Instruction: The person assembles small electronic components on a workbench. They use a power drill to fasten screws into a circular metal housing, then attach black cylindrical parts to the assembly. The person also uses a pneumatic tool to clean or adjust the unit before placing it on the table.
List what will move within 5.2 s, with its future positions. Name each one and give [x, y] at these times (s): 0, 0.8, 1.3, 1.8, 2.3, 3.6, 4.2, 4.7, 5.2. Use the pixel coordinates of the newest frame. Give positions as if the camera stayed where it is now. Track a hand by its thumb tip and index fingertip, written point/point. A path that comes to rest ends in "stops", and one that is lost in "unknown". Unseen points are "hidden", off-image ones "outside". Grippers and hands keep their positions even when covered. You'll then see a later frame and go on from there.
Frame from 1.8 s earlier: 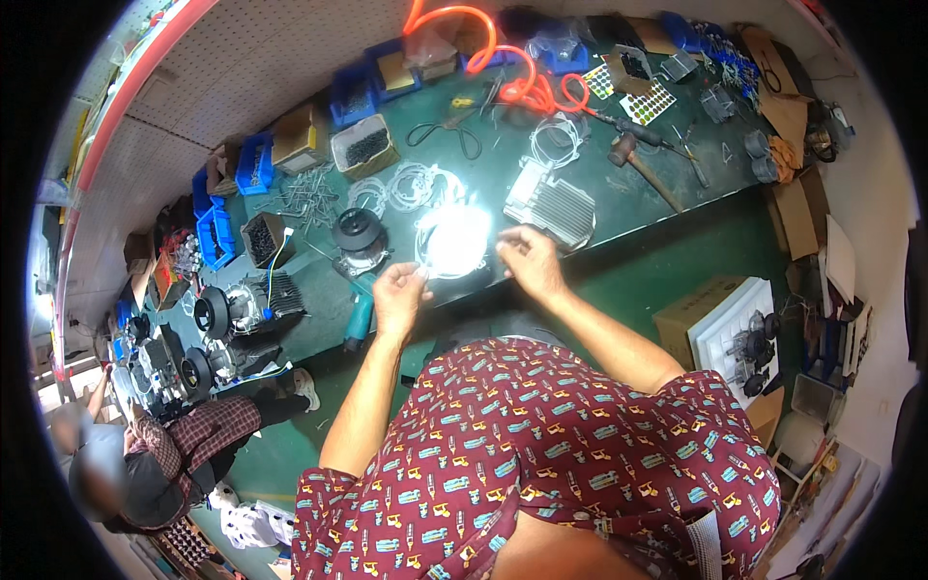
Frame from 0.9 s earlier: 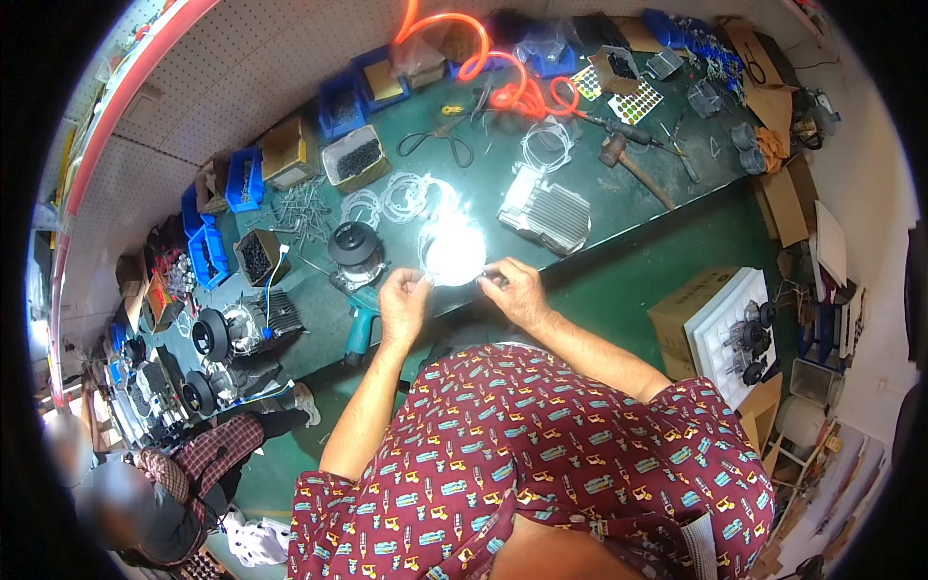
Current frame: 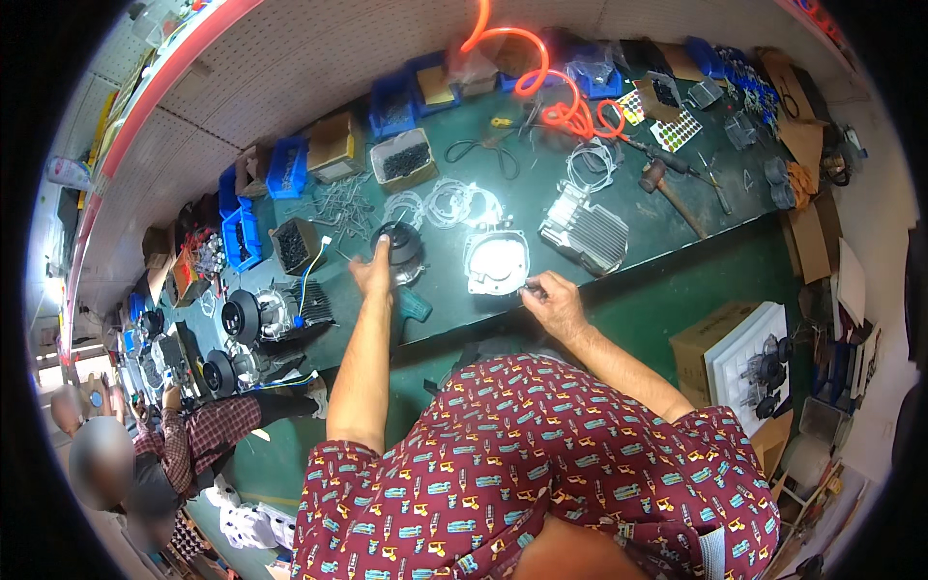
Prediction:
black round impeller with metal cover: [397, 248] [456, 270] [492, 260] stops
circular metal motor housing: [497, 262] [497, 262] [497, 262] [497, 262] [494, 298] [491, 255] [498, 247] [499, 249] [498, 293]
left hand: [384, 241]/[360, 258] [415, 280]/[425, 263] [448, 261]/[453, 260] [445, 260]/[447, 254] [469, 295]/[461, 285] [481, 255]/[475, 238] [490, 260]/[488, 246] [492, 265]/[488, 252] [448, 274]/[440, 253]
right hand: [525, 293]/[530, 286] [512, 297]/[519, 289] [508, 300]/[517, 292] [512, 299]/[523, 289] [524, 293]/[533, 285] [534, 251]/[535, 235] [526, 239]/[525, 242] [524, 244]/[526, 250] [534, 254]/[535, 243]

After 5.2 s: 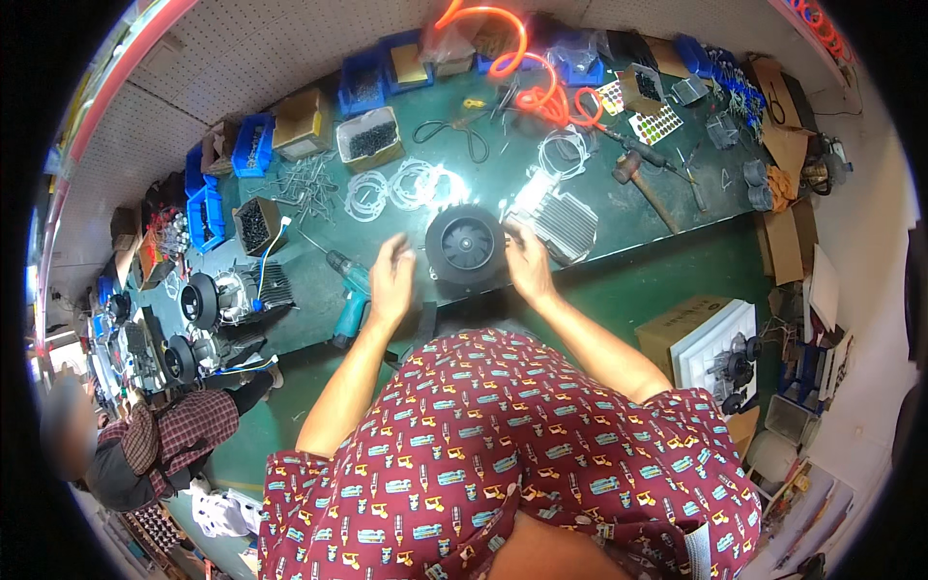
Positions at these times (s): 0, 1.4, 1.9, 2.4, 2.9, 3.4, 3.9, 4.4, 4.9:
black round impeller with metal cover: [465, 244] [534, 254] [490, 249] [476, 264] stops
circular metal motor housing: [464, 278] [472, 255] [476, 254] [466, 264] stops
teal cordless drill: [357, 281] [357, 281] [357, 281] [372, 284] [387, 286] [393, 283] [403, 285] [389, 284] [351, 314]
small black screws: hidden hidden hidden hidden hidden hidden hidden [304, 105] [513, 166]
left hand: [414, 256]/[407, 235] [473, 261]/[461, 215] [416, 265]/[435, 189] [381, 310]/[352, 281] [393, 312]/[361, 285] [402, 311]/[367, 284] [395, 308]/[372, 285] [395, 311]/[362, 282] [365, 335]/[348, 310]
right hand: [503, 240]/[505, 229] [467, 247]/[477, 221] [468, 249]/[480, 222] [514, 264]/[522, 232] [564, 187]/[562, 177] [278, 215]/[271, 211] [276, 225]/[274, 223] [308, 91]/[303, 96] [519, 155]/[510, 151]

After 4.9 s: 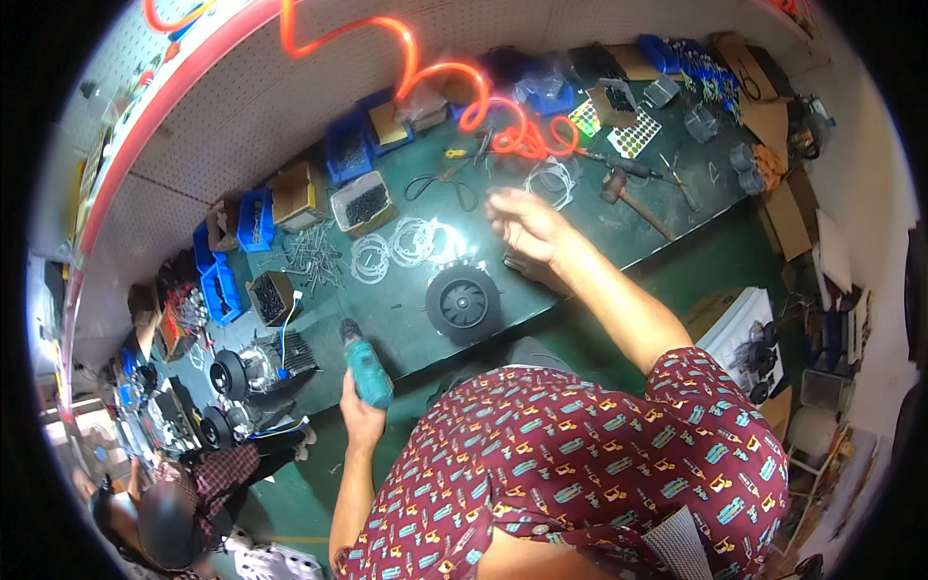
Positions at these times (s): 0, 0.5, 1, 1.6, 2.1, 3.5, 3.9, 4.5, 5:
black round impeller with metal cover: [463, 303] [463, 303] [463, 303] [463, 303] [463, 303] [489, 185] [467, 209] stops
teal cordless drill: [367, 370] [355, 374] [359, 370] [312, 341] [322, 357] [390, 342] [387, 345] stops
small black screws: [493, 209] [489, 232] [477, 243] [453, 271] [459, 280] hidden hidden hidden hidden
left hand: [382, 388]/[363, 367] [385, 392]/[372, 366] [389, 388]/[378, 366] [343, 379]/[331, 360] [347, 367]/[334, 357] [389, 370]/[371, 347] [395, 361]/[383, 343] [388, 378]/[367, 353] [397, 383]/[378, 360]
right hand: [496, 197]/[487, 195] [494, 225]/[484, 217] [487, 233]/[481, 230] [456, 263]/[448, 269] [461, 274]/[467, 282] [512, 170]/[521, 182] [481, 198]/[491, 212] [500, 214]/[502, 217] [516, 285]/[516, 298]

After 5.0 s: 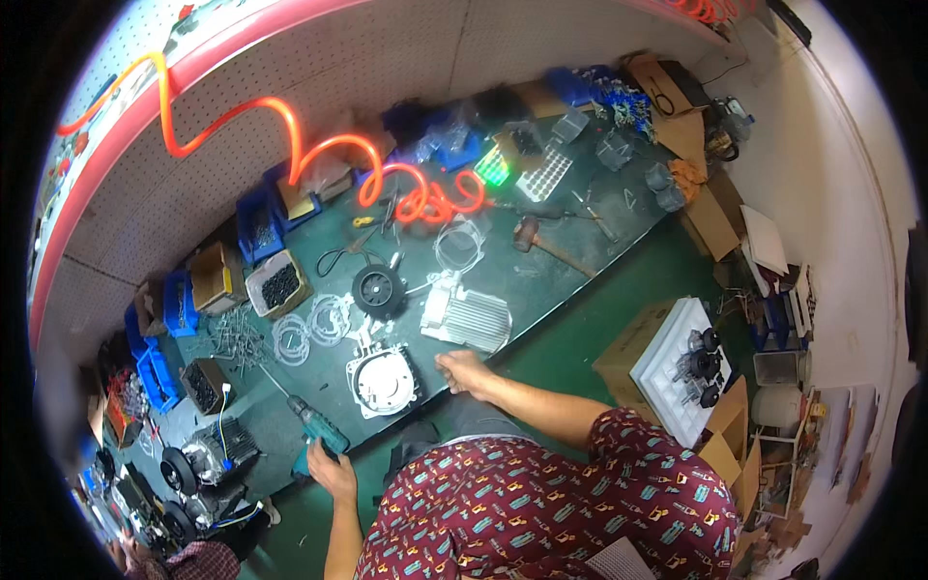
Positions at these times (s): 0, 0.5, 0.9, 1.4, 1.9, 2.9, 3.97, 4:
circular metal motor housing: [383, 380] [383, 380] [383, 380] [383, 380] [383, 380] [397, 379] [377, 361] [376, 361]
black pneumatic tool with orange coiled hose: [542, 210] [542, 210] [542, 210] [542, 210] [537, 212] [467, 284] [300, 425] [304, 423]
left hand: [339, 456]/[315, 438] [335, 453]/[316, 435] [333, 466]/[312, 448] [320, 449]/[301, 427] [340, 519]/[318, 507] [400, 381]/[379, 337] [306, 374]/[283, 361] [312, 370]/[289, 358]
right hand: [438, 352]/[439, 365] [506, 269]/[505, 271] [506, 272]/[506, 264] [492, 252]/[492, 240] [552, 219]/[550, 212] [467, 307]/[471, 280] [381, 373]/[404, 323] [380, 374]/[402, 324]

